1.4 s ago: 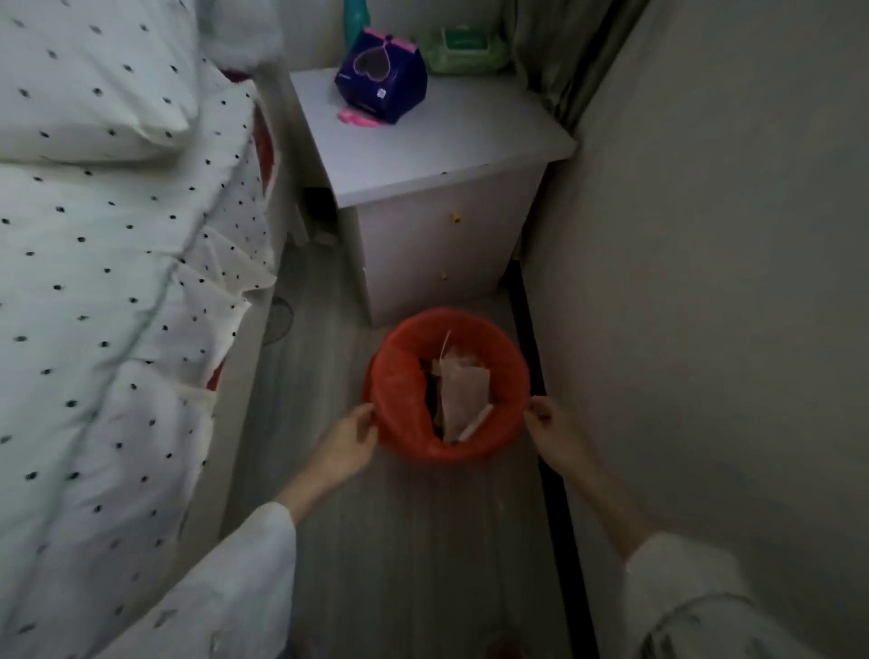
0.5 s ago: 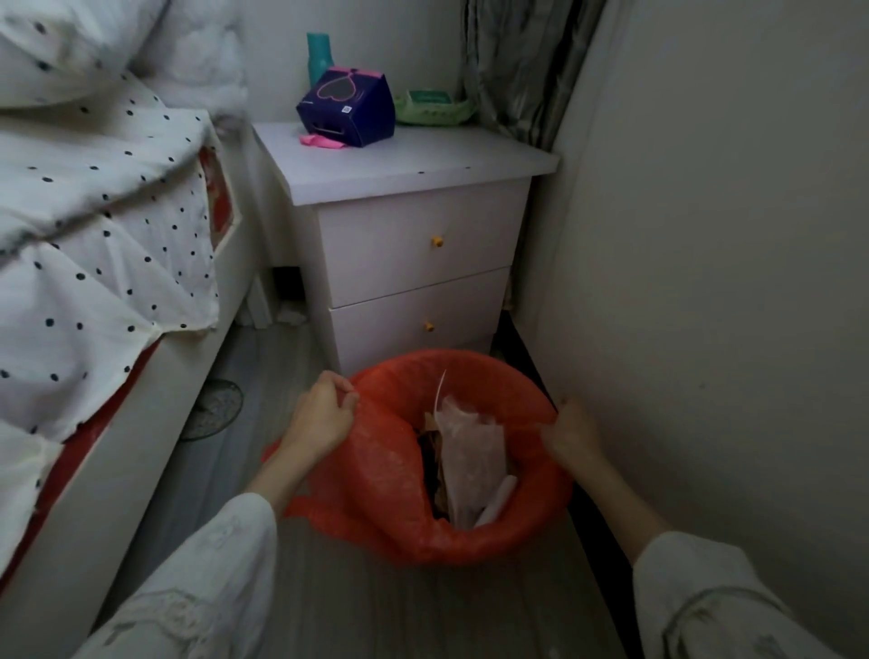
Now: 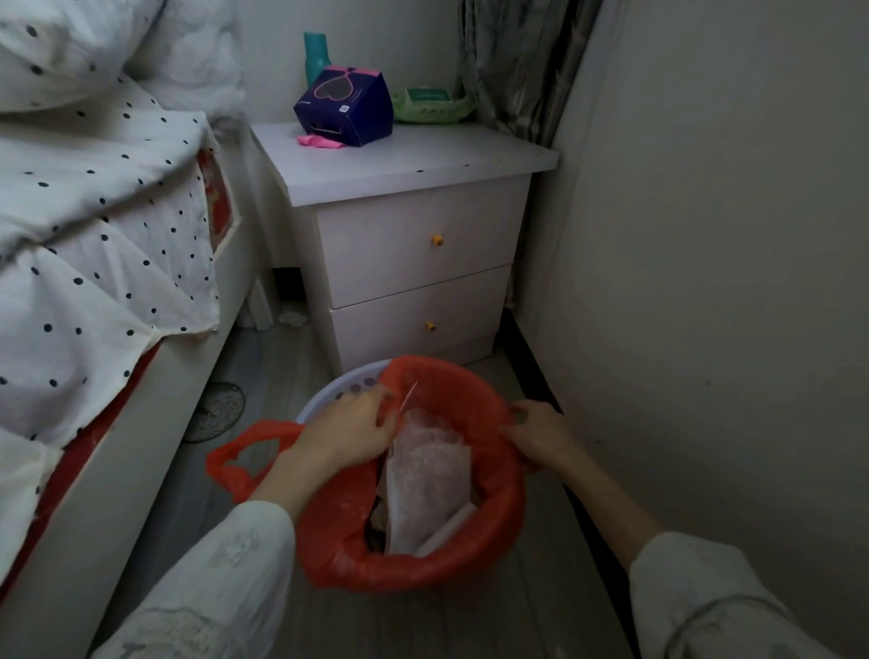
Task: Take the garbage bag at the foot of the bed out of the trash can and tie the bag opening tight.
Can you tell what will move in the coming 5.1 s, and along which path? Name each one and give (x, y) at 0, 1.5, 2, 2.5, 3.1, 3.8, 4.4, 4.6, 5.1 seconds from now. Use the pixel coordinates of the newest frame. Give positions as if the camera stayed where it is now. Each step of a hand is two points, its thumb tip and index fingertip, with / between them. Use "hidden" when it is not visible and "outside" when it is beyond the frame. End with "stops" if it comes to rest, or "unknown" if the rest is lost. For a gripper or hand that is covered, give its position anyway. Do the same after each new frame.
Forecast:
red plastic garbage bag: (411, 482) (421, 510) (418, 482) (420, 504) (416, 481) (419, 475) (413, 486) (422, 474) (438, 488)
lavender perforated trash basket: (405, 478) (414, 493) (417, 499) (417, 499) (417, 499) (417, 499) (401, 495) (405, 483) (432, 485)
left hand: (394, 409)/(396, 395) (320, 498)/(299, 440) (325, 341)/(331, 333) (370, 433)/(332, 323) (286, 288)/(302, 295) (375, 357)/(361, 345) (346, 353)/(354, 360) (370, 344)/(358, 343) (405, 366)/(418, 383)
right hand: (498, 426)/(503, 415) (531, 514)/(557, 489) (498, 333)/(505, 313) (506, 389)/(579, 335) (494, 364)/(487, 369) (446, 380)/(512, 330) (491, 349)/(473, 376) (503, 337)/(488, 368) (494, 352)/(477, 385)

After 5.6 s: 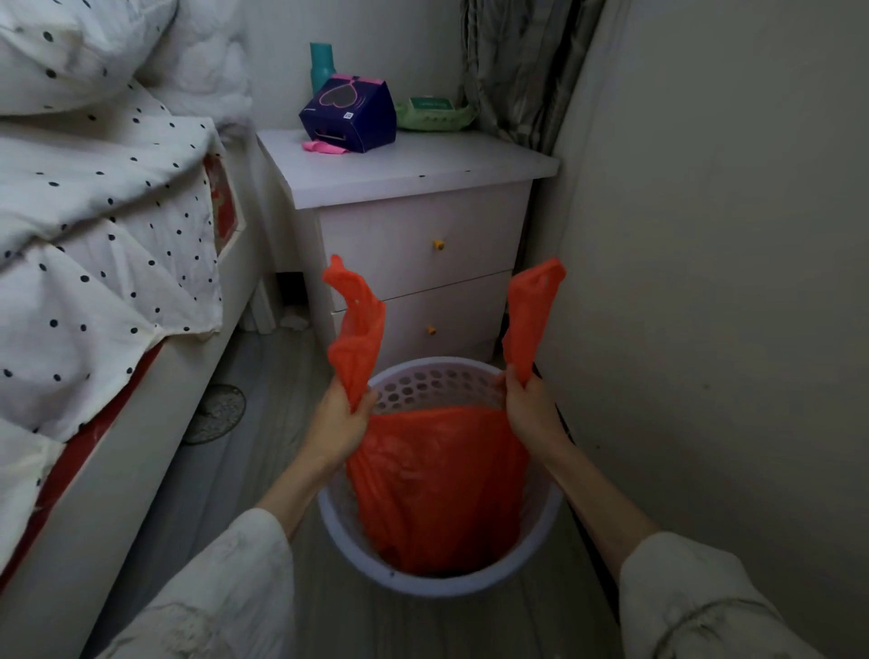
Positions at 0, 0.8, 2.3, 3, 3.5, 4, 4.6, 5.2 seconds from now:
red plastic garbage bag: (439, 482) (452, 459) (450, 430) (422, 478) (441, 469) (462, 456) (459, 444) (461, 455)
lavender perforated trash basket: (440, 478) (463, 473) (454, 439) (427, 482) (451, 471) (482, 452) (468, 443) (460, 452)
left hand: (371, 392)/(359, 371) (366, 363)/(385, 377) (394, 315)/(411, 333) (433, 339)/(434, 338) (357, 418)/(351, 430) (384, 435)/(379, 442) (376, 430)/(378, 435) (368, 427)/(368, 432)
right hand: (511, 367)/(490, 382) (527, 364)/(523, 401) (514, 321)/(489, 350) (408, 396)/(410, 385) (478, 362)/(456, 366) (503, 337)/(492, 357) (509, 337)/(502, 354) (485, 381)/(484, 400)

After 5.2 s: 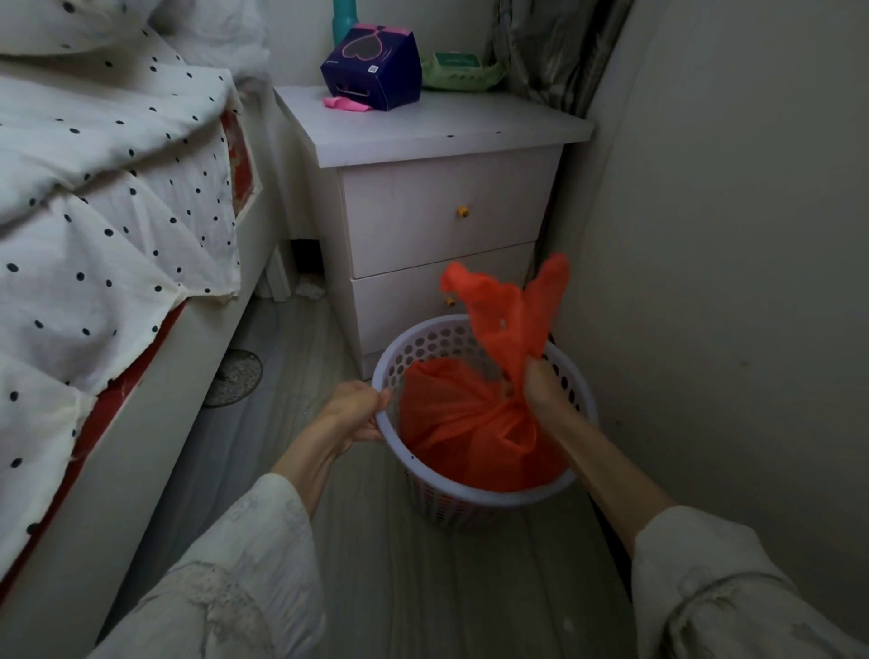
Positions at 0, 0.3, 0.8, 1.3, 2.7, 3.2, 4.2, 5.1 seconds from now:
red plastic garbage bag: (483, 424) (480, 425) (478, 429) (485, 459) (479, 494) (479, 500) (514, 303) (404, 457)
lavender perforated trash basket: (482, 421) (482, 422) (471, 421) (488, 453) (490, 488) (491, 485) (459, 399) (520, 364)
left hand: (390, 393)/(389, 399) (390, 395)/(389, 399) (435, 377)/(432, 369) (453, 402)/(458, 404) (404, 388)/(413, 385) (402, 387)/(408, 383) (366, 379)/(378, 371) (329, 259)/(347, 253)
right hand: (510, 352)/(510, 370) (520, 354)/(498, 375) (530, 349)/(512, 358) (533, 356)/(528, 375) (482, 401)/(492, 384) (467, 428)/(468, 433) (569, 229)/(584, 223) (465, 199)/(424, 219)

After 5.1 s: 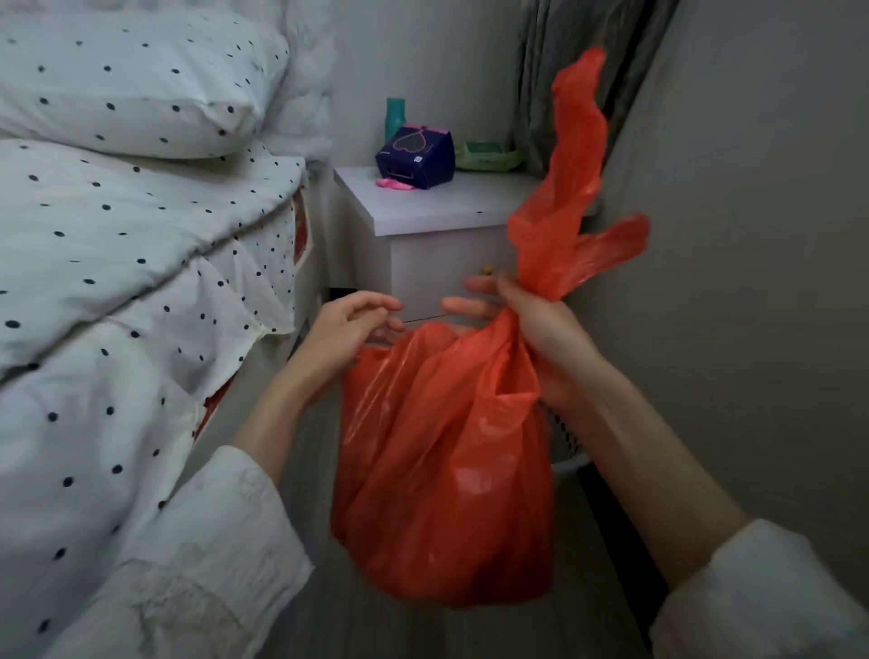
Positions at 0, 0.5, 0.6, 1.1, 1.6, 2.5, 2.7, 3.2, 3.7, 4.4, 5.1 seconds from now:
red plastic garbage bag: (445, 462) (372, 520) (380, 535) (453, 506) (426, 541) (424, 533) (427, 541) (424, 540) (425, 539) (422, 540) (418, 528)
left hand: (387, 310)/(403, 307) (335, 341)/(356, 340) (345, 361)/(365, 362) (438, 440)/(436, 420) (394, 439)/(398, 419) (402, 418)/(396, 416) (417, 421)/(423, 440) (447, 453)/(452, 471) (413, 449)/(418, 450) (432, 467)/(449, 461) (391, 393)/(379, 407)
right hand: (495, 272)/(467, 286) (423, 351)/(399, 365) (430, 375)/(413, 386) (444, 395)/(442, 388) (439, 448)/(437, 448) (474, 433)/(471, 430) (469, 446)/(473, 446) (471, 398)/(462, 424) (461, 452)/(440, 449) (452, 437)/(444, 413) (492, 410)/(471, 415)

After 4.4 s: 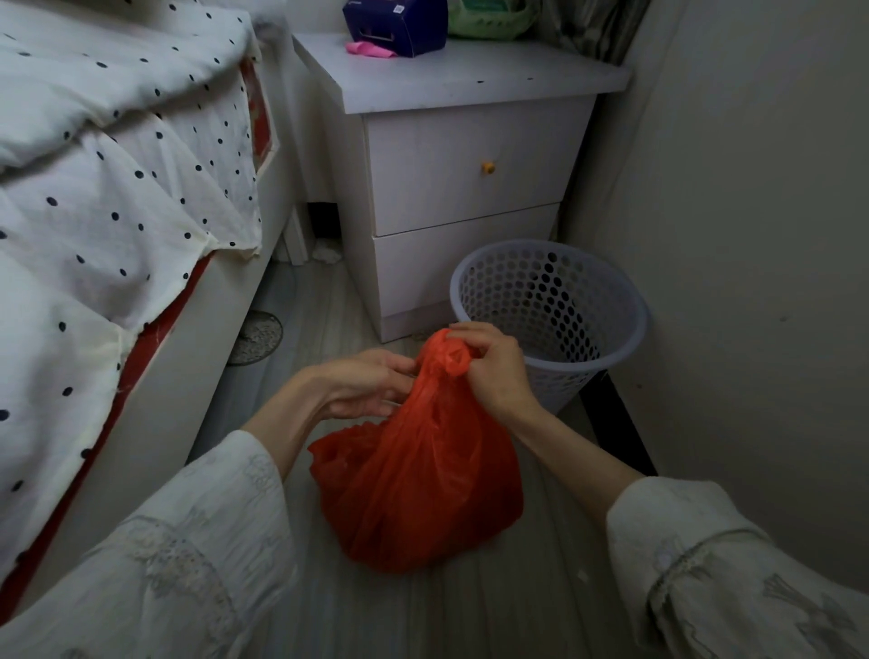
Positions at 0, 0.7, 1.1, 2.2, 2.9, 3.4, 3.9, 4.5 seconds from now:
red plastic garbage bag: (418, 473) (413, 461) (411, 487) (401, 485) (378, 490) (386, 527) (398, 535) (439, 489)
left hand: (427, 396)/(448, 388) (377, 313)/(363, 329) (315, 381)/(306, 389) (358, 346)/(373, 365) (325, 322)/(333, 343) (401, 290)/(398, 334) (416, 378)/(399, 404) (449, 381)/(412, 406)
right hand: (450, 362)/(440, 335) (497, 330)/(472, 336) (573, 423)/(577, 428) (454, 374)/(441, 400) (436, 356)/(433, 390) (392, 428)/(385, 429) (422, 392)/(412, 443) (458, 386)/(451, 407)

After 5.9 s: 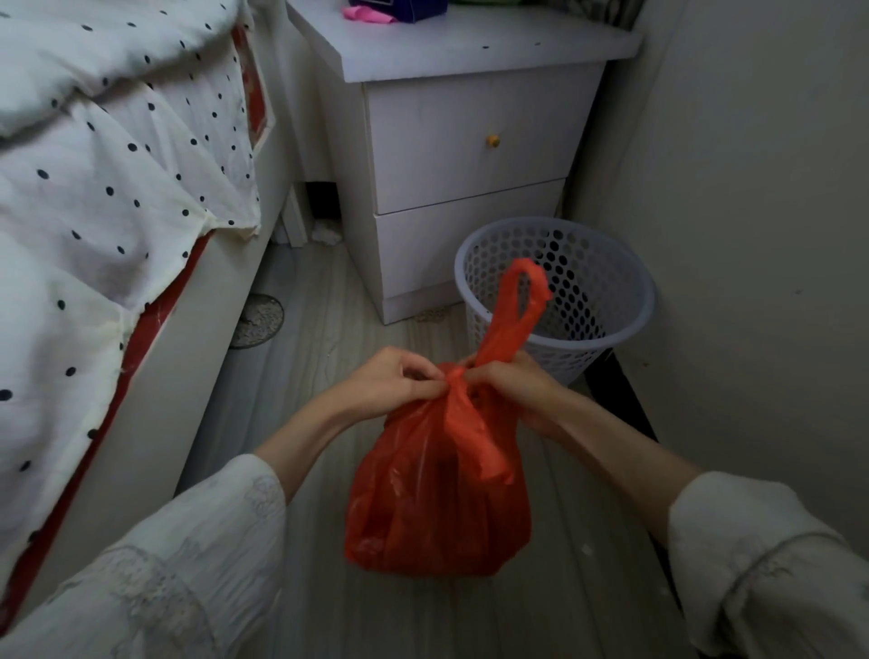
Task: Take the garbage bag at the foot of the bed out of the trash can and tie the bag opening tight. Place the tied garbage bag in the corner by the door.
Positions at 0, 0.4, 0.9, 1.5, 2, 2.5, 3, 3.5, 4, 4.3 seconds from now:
red plastic garbage bag: (437, 482) (444, 459) (450, 464) (404, 437) outside hidden hidden hidden hidden hidden
left hand: (446, 385)/(452, 385) (441, 366)/(435, 387) (432, 355)/(429, 369) (365, 361)/(358, 375) outside unknown
right hand: (461, 384)/(447, 377) (449, 370)/(440, 349) (446, 368)/(465, 369) (408, 349)/(430, 346) outside unknown

